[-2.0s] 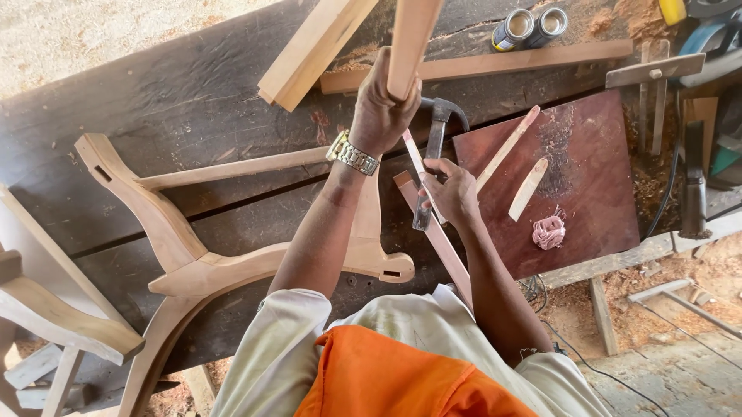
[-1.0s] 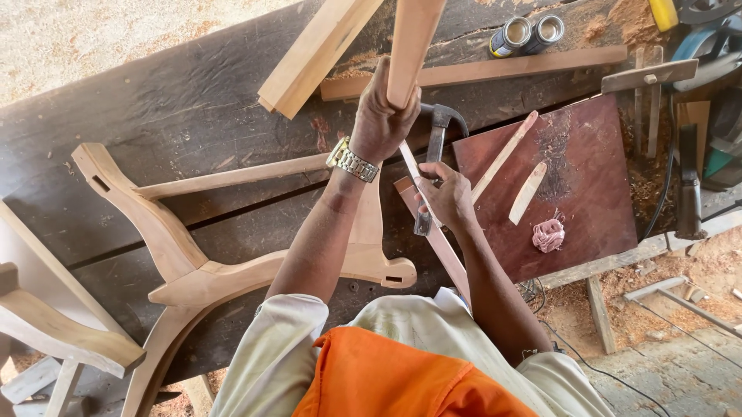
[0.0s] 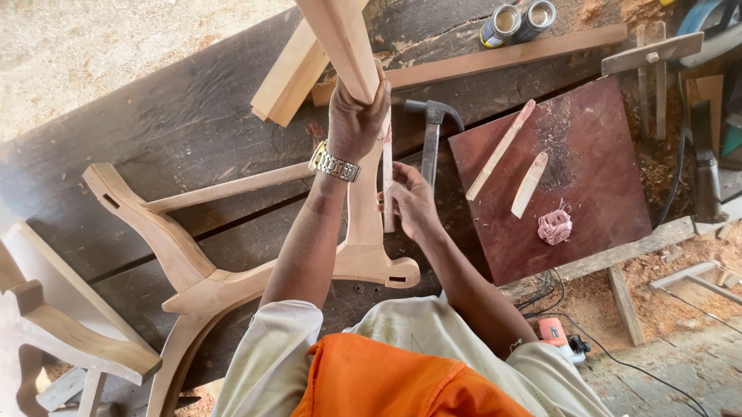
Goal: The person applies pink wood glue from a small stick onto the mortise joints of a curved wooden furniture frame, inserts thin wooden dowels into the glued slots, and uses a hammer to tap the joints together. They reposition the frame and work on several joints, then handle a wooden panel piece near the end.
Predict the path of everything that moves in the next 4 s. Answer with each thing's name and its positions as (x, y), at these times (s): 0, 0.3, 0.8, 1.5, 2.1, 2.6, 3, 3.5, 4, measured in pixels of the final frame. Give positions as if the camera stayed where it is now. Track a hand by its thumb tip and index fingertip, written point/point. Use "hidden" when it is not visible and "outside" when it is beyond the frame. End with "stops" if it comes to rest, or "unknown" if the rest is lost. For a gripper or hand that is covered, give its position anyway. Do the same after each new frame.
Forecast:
thin wooden glue stick with pink tip: (387, 181) (375, 182) (376, 187) (405, 163) (402, 166) (475, 180) (556, 235) (533, 247) (518, 245)
long wooden rail with tenon ends: (351, 56) (345, 58) (345, 60) (344, 65) (347, 68) (329, 70) (339, 70) (303, 53) (322, 61)
left hand: (387, 86)/(382, 73) (376, 73)/(373, 61) (365, 57)/(358, 42) (359, 56)/(350, 43) (369, 75)/(367, 64) (368, 84)/(365, 84) (377, 70)/(367, 57) (320, 38)/(290, 9) (347, 51)/(335, 22)
right hand: (390, 179)/(390, 169) (373, 178)/(375, 171) (371, 188)/(373, 182) (408, 184)/(410, 178) (416, 185)/(413, 174) (484, 197)/(480, 185) (552, 250)/(559, 244) (523, 258)/(532, 256) (444, 198)/(464, 185)

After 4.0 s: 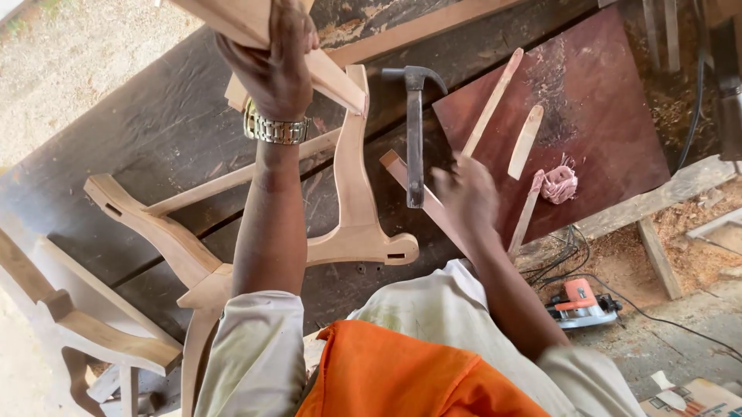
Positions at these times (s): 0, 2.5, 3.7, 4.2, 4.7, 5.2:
long wooden rail with tenon ends: (278, 41) outside outside outside outside outside
left hand: (302, 26)/outside outside outside outside outside outside

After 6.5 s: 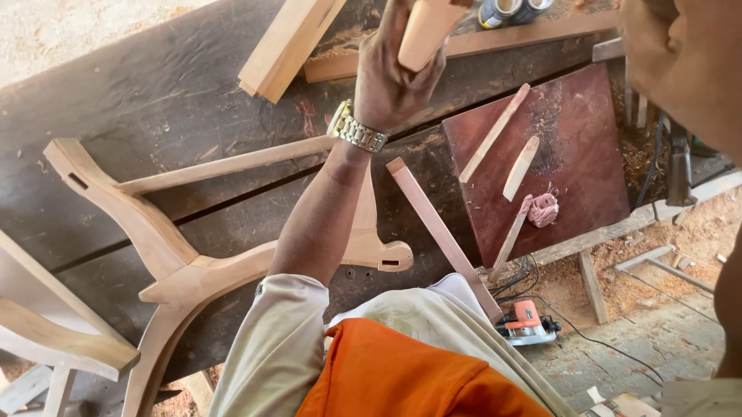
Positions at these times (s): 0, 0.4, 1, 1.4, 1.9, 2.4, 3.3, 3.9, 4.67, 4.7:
thin wooden glue stick with pink tip: (511, 236) (511, 236) (511, 236) (511, 236) (511, 236) (511, 236) (511, 236) (511, 236) (496, 252) (494, 249)
claw hammer: hidden (410, 4) (593, 199) (577, 237) (533, 233) (481, 265) (481, 268) (413, 228) (420, 234) (420, 234)
long wooden rail with tenon ends: (421, 41) (422, 48) (372, 119) stops
left hand: (442, 43)/outside (441, 51)/(420, 7) (383, 138)/(340, 109) (374, 139)/(341, 127) (368, 220)/(348, 195) (419, 265)/(428, 254) (413, 252)/(417, 245) (394, 311)/(400, 303) (433, 301)/(440, 293) (435, 302)/(442, 295)
right hand: (634, 12)/(634, 35) (618, 25)/(629, 15) (567, 212)/(613, 181) (559, 255)/(585, 226) (517, 251)/(538, 223) (466, 288)/(478, 290) (468, 285)/(477, 272) (414, 246)/(425, 228) (486, 264)/(504, 255) (485, 261)/(504, 252)

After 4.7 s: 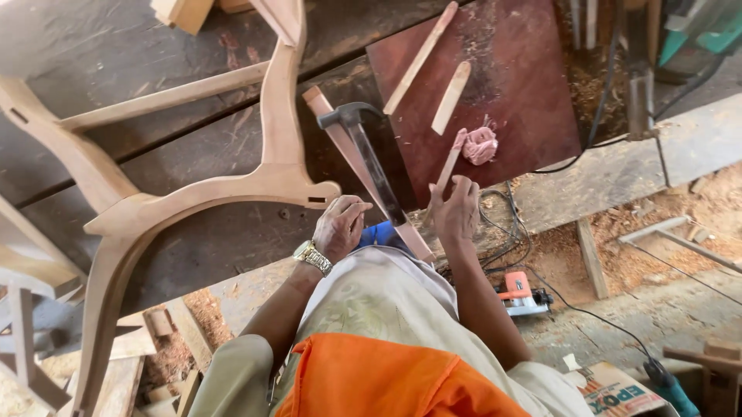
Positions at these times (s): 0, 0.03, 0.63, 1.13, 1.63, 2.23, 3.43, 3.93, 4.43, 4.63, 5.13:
thin wooden glue stick with pink tip: (446, 174) (446, 171) (483, 180) (486, 180) (507, 184) (341, 146) (53, 119) (55, 123) (49, 123) (45, 126) (43, 120)
left hand: (362, 213)/(370, 204) (365, 214)/(372, 206) (409, 214)/(422, 190) (410, 216)/(422, 191) (408, 216)/(423, 200) (261, 240)/(263, 226) (66, 179)/(64, 175) stops
right hand: (431, 183)/(452, 174) (431, 181)/(453, 172) (485, 192)/(492, 176) (496, 196)/(495, 186) (512, 184)/(503, 175) (346, 155)/(337, 151) (43, 125)/(38, 119) (48, 132)/(38, 125) (42, 136)/(34, 125) (40, 138)/(27, 129) (38, 132)/(28, 124)

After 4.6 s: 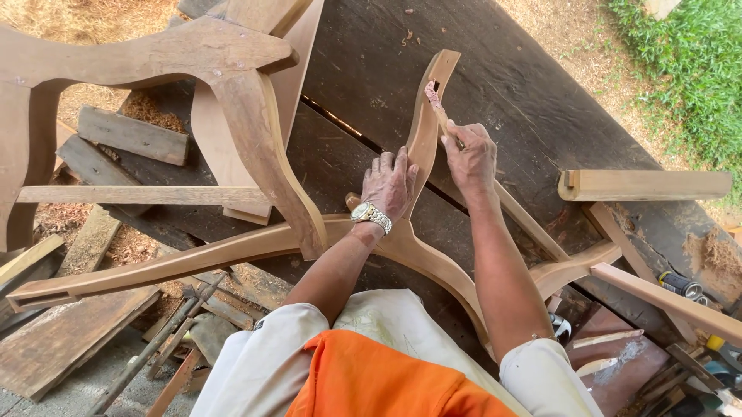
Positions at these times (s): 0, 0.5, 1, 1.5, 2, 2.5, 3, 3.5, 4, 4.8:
thin wooden glue stick with pink tip: (444, 120) (452, 120) (458, 117) (458, 102) (462, 145) (443, 142) (433, 133) (447, 143) (451, 126) (474, 291)
right hand: (445, 136)/(450, 123) (454, 139)/(456, 125) (462, 130)/(463, 118) (465, 108)/(463, 109) (460, 134)/(456, 132) (447, 127)/(441, 125) (435, 119)/(430, 123) (449, 130)/(443, 132) (459, 139)/(458, 127) (481, 306)/(481, 292)

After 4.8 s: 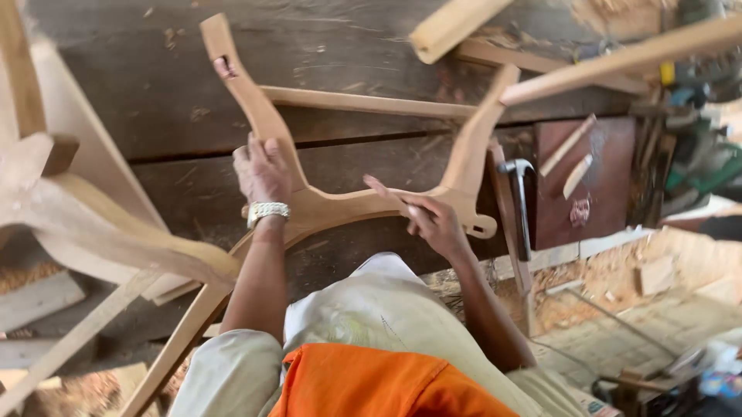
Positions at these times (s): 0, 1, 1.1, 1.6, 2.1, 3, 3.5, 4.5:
thin wooden glue stick with pink tip: (400, 203) (575, 194) (566, 184) (553, 151) (553, 150) (569, 165) (526, 178) (568, 260)
left hand: (275, 141)/(256, 132) (491, 178)/(476, 150) (522, 154)/(505, 114) (534, 104)/(534, 80) (538, 109)/(540, 81) (504, 129)/(501, 106) (437, 208)/(434, 194) (500, 260)/(508, 257)
right hand: (413, 210)/(407, 198) (541, 189)/(545, 186) (533, 176)/(535, 175) (521, 144)/(519, 147) (517, 146)/(517, 147) (535, 166)/(535, 163) (504, 203)/(510, 189) (535, 268)/(538, 269)

